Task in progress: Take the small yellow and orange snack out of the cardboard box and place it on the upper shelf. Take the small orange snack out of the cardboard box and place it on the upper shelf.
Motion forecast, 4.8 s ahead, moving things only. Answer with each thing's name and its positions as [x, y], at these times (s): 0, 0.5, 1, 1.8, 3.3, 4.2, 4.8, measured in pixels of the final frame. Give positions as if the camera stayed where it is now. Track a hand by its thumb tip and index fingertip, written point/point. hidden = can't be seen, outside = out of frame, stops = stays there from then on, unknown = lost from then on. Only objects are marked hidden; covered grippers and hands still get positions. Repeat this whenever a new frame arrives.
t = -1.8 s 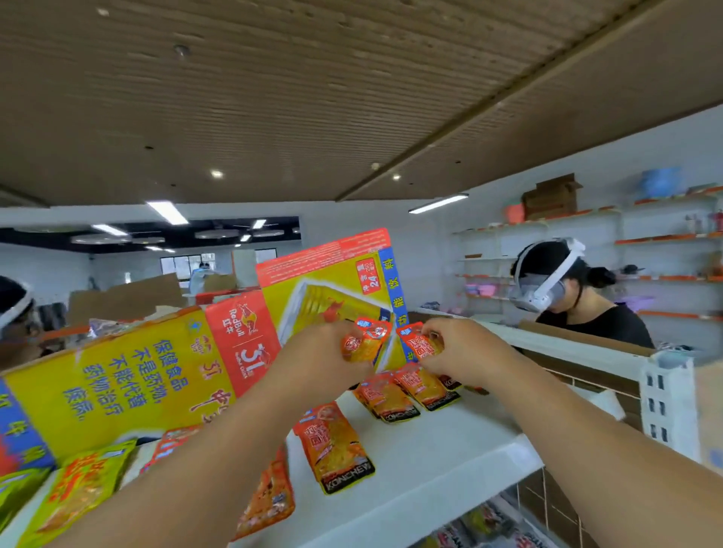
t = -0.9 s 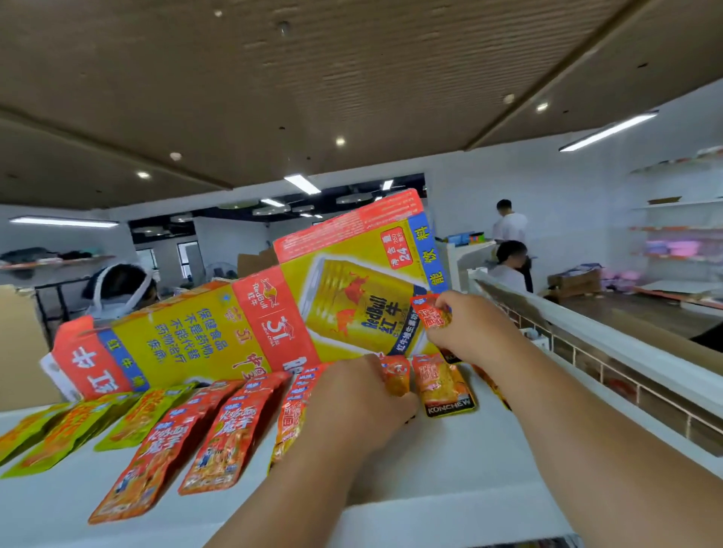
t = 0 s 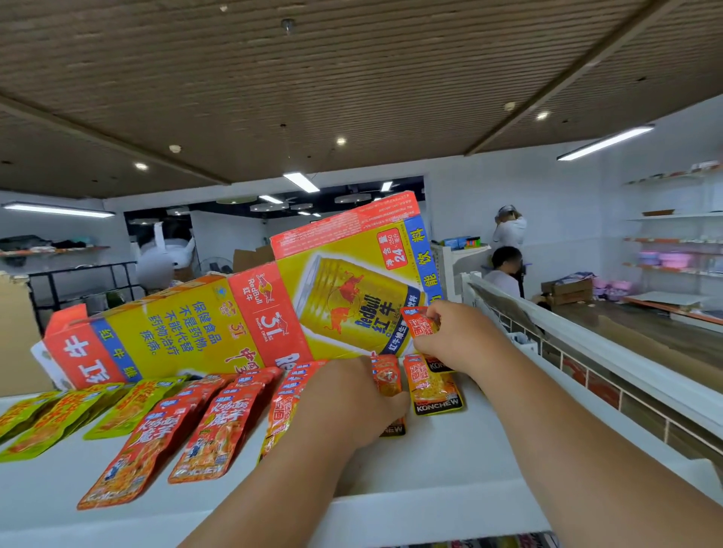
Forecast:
orange Konchew snack packet: [387, 386] [386, 395] [387, 397] [389, 399] [391, 403] hidden hidden
orange Konchew snack packet: [421, 325] [423, 373] [421, 384] [428, 394] [436, 399] hidden hidden
left hand: [405, 387]/[376, 387] [387, 368]/[369, 361] [386, 369]/[368, 363] [390, 374]/[385, 364] [396, 386]/[404, 378] outside outside
right hand: [414, 338]/[425, 326] [414, 371]/[436, 361] [412, 389]/[435, 378] [415, 380]/[436, 375] [422, 382]/[427, 361] outside outside

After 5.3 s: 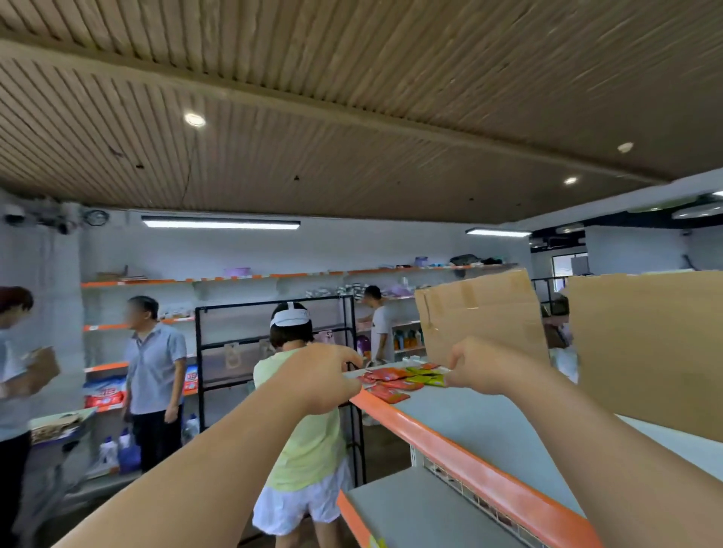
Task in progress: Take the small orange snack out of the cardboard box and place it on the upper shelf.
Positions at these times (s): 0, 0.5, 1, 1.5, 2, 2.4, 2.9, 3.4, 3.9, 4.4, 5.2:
orange Konchew snack packet: hidden hidden [382, 368] [383, 367] [376, 367] [396, 351] [410, 381] stops
orange Konchew snack packet: hidden hidden hidden hidden hidden [384, 371] [388, 372] [387, 369] [363, 358] [370, 372] [376, 369]
left hand: [359, 377]/[364, 358] [362, 367]/[366, 357] [374, 364]/[377, 364] [379, 368]/[386, 367] [373, 373]/[384, 364] [378, 369]/[386, 366] [381, 370]/[388, 369] [382, 369]/[382, 376] [350, 338]/[355, 346] [377, 366]/[381, 354] [375, 378]/[384, 357]
right hand: [447, 378]/[463, 377] [417, 356]/[429, 360] [416, 362]/[421, 359] [381, 374]/[390, 365] [387, 373]/[386, 368] [417, 336]/[404, 338] [408, 374]/[415, 369] [408, 375]/[416, 372] [406, 376]/[413, 373] [402, 376]/[408, 375] [404, 385]/[415, 371]

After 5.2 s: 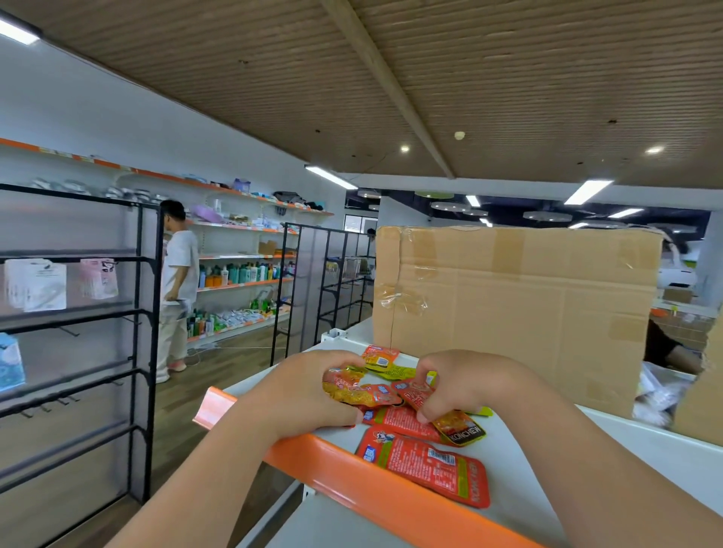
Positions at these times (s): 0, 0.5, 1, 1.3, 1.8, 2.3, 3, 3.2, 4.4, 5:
orange Konchew snack packet: [441, 414] [448, 416] [419, 379] [429, 347] outside hidden hidden hidden hidden hidden
orange Konchew snack packet: [356, 388] [365, 393] [358, 370] [372, 351] [707, 374] hidden hidden hidden hidden hidden
left hand: [362, 412]/[367, 358] [369, 401]/[374, 371] [363, 385]/[363, 353] [378, 364]/[376, 331] [716, 401]/[720, 362] unknown
right hand: [417, 419]/[415, 381] [429, 427]/[415, 389] [430, 394]/[418, 373] [428, 366]/[429, 344] outside unknown

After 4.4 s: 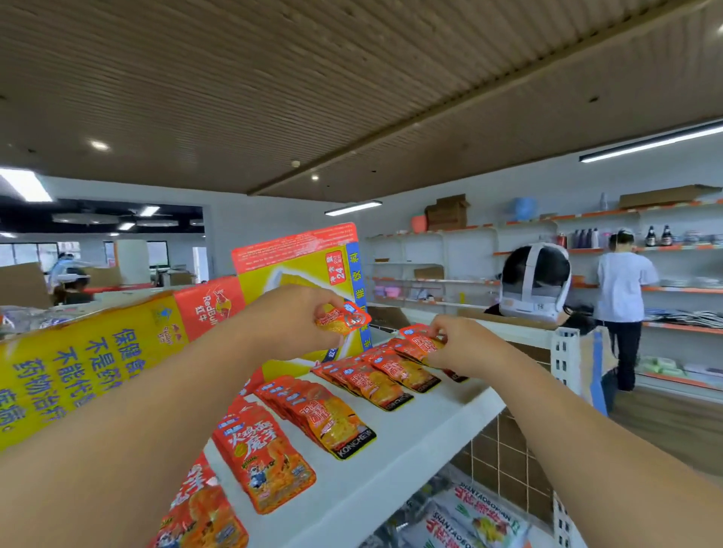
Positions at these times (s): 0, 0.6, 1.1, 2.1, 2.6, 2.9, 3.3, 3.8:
orange Konchew snack packet: [342, 318] [401, 323] [389, 324] [398, 367] [400, 383] stops
left hand: [344, 334]/[347, 302] [403, 338]/[385, 313] [386, 339]/[373, 316] [403, 357]/[371, 360] [398, 349]/[363, 366] [384, 347]/[365, 340] [410, 395]/[387, 357] [413, 396]/[390, 360]

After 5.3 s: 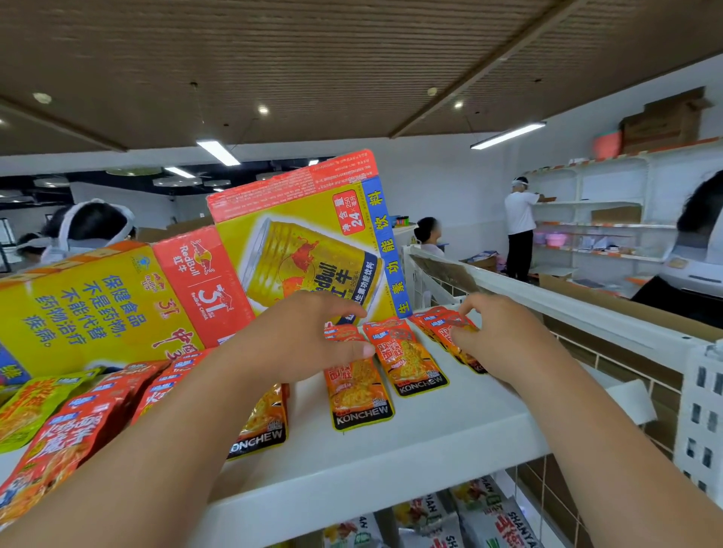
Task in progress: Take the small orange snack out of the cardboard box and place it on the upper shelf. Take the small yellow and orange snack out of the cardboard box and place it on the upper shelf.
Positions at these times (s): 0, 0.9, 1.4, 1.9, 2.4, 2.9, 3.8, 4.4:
left hand: [373, 345]/[367, 304] [181, 322]/[191, 274] outside unknown
right hand: [451, 328]/[456, 314] [292, 275]/[303, 241] outside unknown

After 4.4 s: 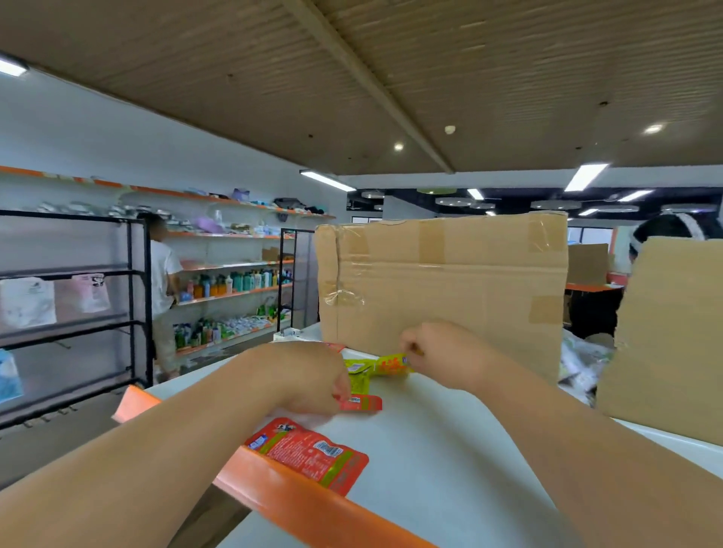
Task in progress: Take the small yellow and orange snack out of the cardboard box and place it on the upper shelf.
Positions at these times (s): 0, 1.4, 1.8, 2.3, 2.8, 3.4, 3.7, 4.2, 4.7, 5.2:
red-orange snack packet: [354, 403] [429, 426] [452, 407] outside outside outside outside outside outside outside
yellow snack packet: [386, 366] [543, 448] [561, 424] outside hidden hidden hidden hidden hidden hidden
left hand: [336, 404]/[348, 399] [443, 435]/[453, 402] [462, 423]/[467, 383] outside unknown
right hand: [412, 355]/[413, 362] [523, 453]/[518, 421] [543, 422]/[535, 407] outside unknown

